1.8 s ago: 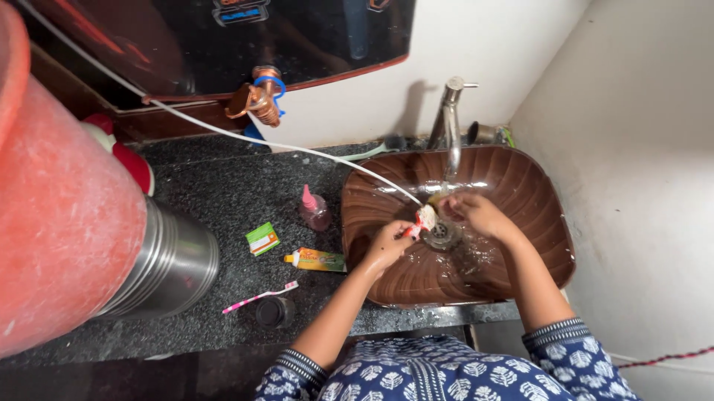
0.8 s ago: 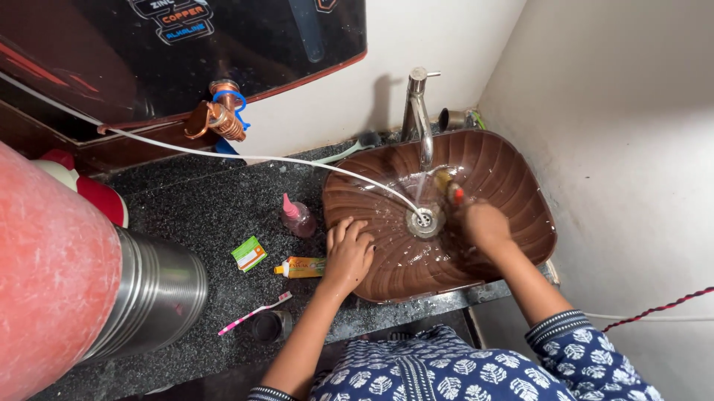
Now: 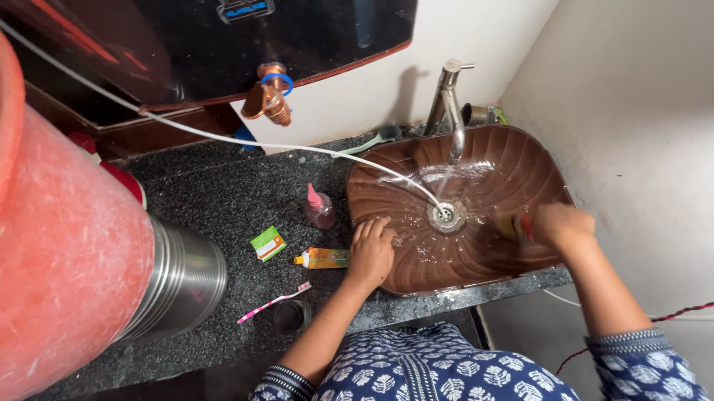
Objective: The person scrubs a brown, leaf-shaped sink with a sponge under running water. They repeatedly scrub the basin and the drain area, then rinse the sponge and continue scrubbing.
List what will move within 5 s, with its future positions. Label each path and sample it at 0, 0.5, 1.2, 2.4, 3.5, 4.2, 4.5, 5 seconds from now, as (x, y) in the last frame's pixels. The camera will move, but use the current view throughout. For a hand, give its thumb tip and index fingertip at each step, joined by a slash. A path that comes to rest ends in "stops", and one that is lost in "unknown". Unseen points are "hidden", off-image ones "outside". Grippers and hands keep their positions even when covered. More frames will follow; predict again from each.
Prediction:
red-handled paintbrush: (525, 226) (414, 226) (434, 226) (455, 196) (531, 210) (577, 204) (575, 246) (443, 291)
right hand: (530, 223)/(540, 223) (431, 227)/(426, 222) (442, 233)/(447, 234) (477, 208)/(478, 211) (533, 215)/(536, 213) (592, 230)/(580, 214) (594, 269)/(586, 266) (467, 303)/(470, 307)

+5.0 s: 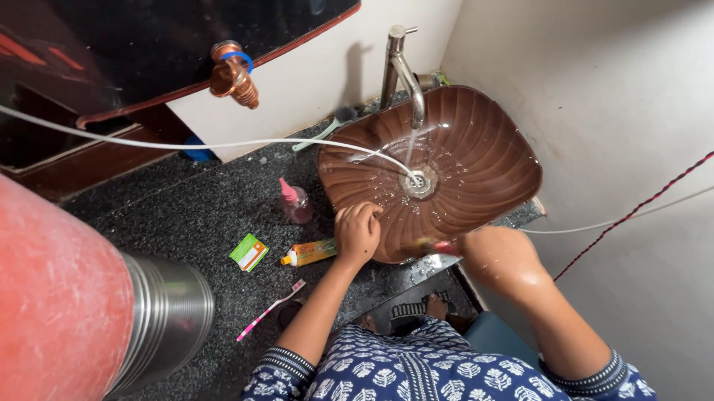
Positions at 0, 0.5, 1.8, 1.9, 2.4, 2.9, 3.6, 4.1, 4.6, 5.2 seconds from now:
red-handled paintbrush: (444, 247) (396, 238) (416, 230) (430, 221) (403, 210) (447, 154) (433, 217) (390, 208) (388, 207) (376, 179)
left hand: (372, 217)/(378, 211) (348, 235)/(340, 216) (380, 257)/(348, 220) stops
right hand: (469, 252)/(472, 256) (420, 240)/(417, 231) (425, 228)/(428, 229) (441, 223)/(451, 219) (415, 215)/(423, 218) (457, 163)/(458, 166) (447, 226)/(450, 223) (407, 216)/(416, 216) (400, 215)/(405, 214) (389, 189)/(394, 188)

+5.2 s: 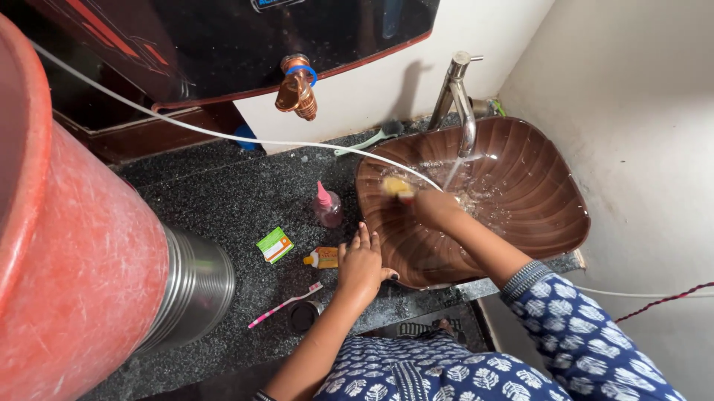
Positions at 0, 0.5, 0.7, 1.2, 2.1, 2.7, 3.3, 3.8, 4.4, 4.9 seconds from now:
red-handled paintbrush: (407, 196) (409, 183) (416, 200) (413, 205) (483, 174) (494, 189) (430, 223) (477, 257) (460, 185) (468, 179)
right hand: (418, 209)/(423, 209) (416, 198)/(420, 196) (426, 216)/(429, 216) (416, 219)/(413, 215) (491, 182)/(490, 177) (505, 199)/(514, 192) (443, 235)/(449, 238) (488, 264)/(485, 254) (472, 196)/(478, 196) (484, 189)/(488, 195)

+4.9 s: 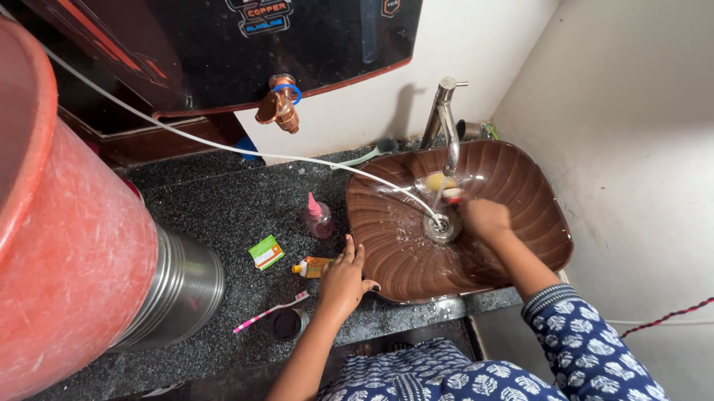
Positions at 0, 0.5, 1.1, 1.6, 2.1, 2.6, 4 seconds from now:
red-handled paintbrush: (454, 197) (438, 196) (457, 262) (422, 235) (452, 218) (464, 214) (461, 219)
left hand: (379, 287)/(358, 242) (378, 289)/(358, 244) (375, 288)/(355, 245) (379, 286)/(361, 243) (432, 237)/(423, 217) (452, 194)/(459, 190) (444, 179)/(455, 178)
right hand: (468, 208)/(473, 214) (456, 214)/(459, 219) (461, 273)/(466, 273) (434, 242)/(423, 243) (465, 225)/(453, 233) (480, 221)/(472, 231) (475, 226)/(463, 231)

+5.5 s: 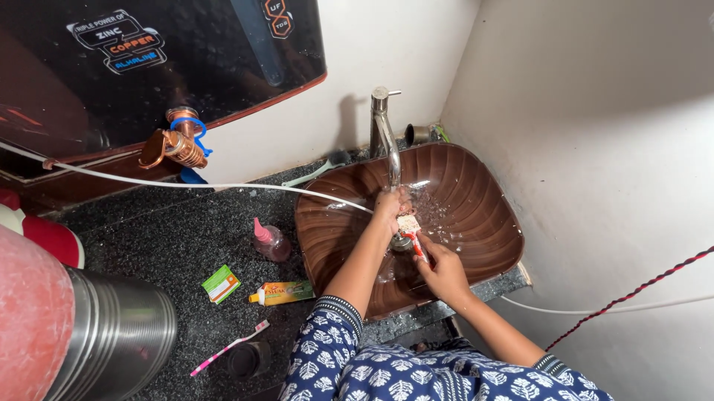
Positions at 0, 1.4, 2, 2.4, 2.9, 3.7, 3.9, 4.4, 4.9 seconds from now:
red-handled paintbrush: (412, 233) (341, 276) (382, 264) (390, 259) (363, 269) (332, 281) (331, 276) (351, 256) (359, 256)
left hand: (398, 186)/(405, 192) (344, 288)/(348, 281) (380, 274)/(389, 271) (388, 269)/(397, 268) (366, 282)/(369, 272) (333, 300)/(330, 280) (330, 300)/(328, 265) (343, 272)/(345, 241) (353, 269)/(355, 251)
right hand: (417, 259)/(419, 231) (386, 178)/(379, 179) (399, 196)/(397, 221) (403, 198)/(411, 219) (400, 188)/(399, 201) (384, 162)/(388, 180) (385, 176)/(385, 186) (403, 193)/(399, 192) (416, 202)/(415, 199)

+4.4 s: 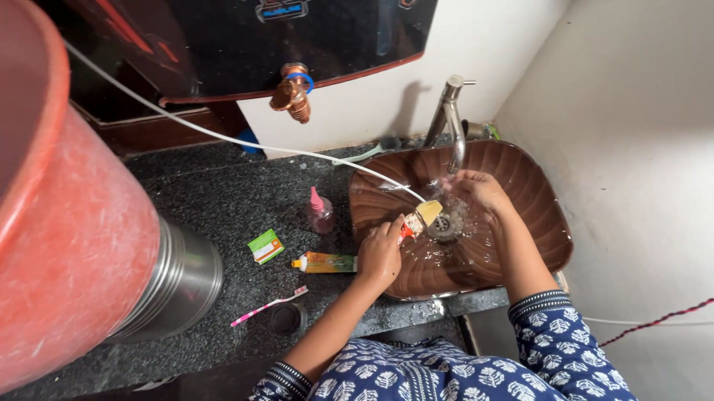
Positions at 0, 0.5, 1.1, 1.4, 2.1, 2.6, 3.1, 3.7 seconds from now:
red-handled paintbrush: (407, 229) (416, 230) (374, 259) (369, 264) (277, 217) (284, 224) stops
left hand: (394, 245)/(400, 215) (405, 243)/(408, 226) (361, 275)/(366, 259) (362, 278)/(366, 260) (284, 239)/(273, 222) (292, 223)/(281, 214) (395, 193)/(405, 192) (441, 168)/(465, 164)
right hand: (458, 180)/(454, 178) (472, 189)/(471, 186) (468, 215)/(466, 210) (467, 216)/(464, 209) (458, 219)/(457, 211) (456, 223)/(455, 217) (462, 175)/(452, 174) (436, 204)/(450, 177)

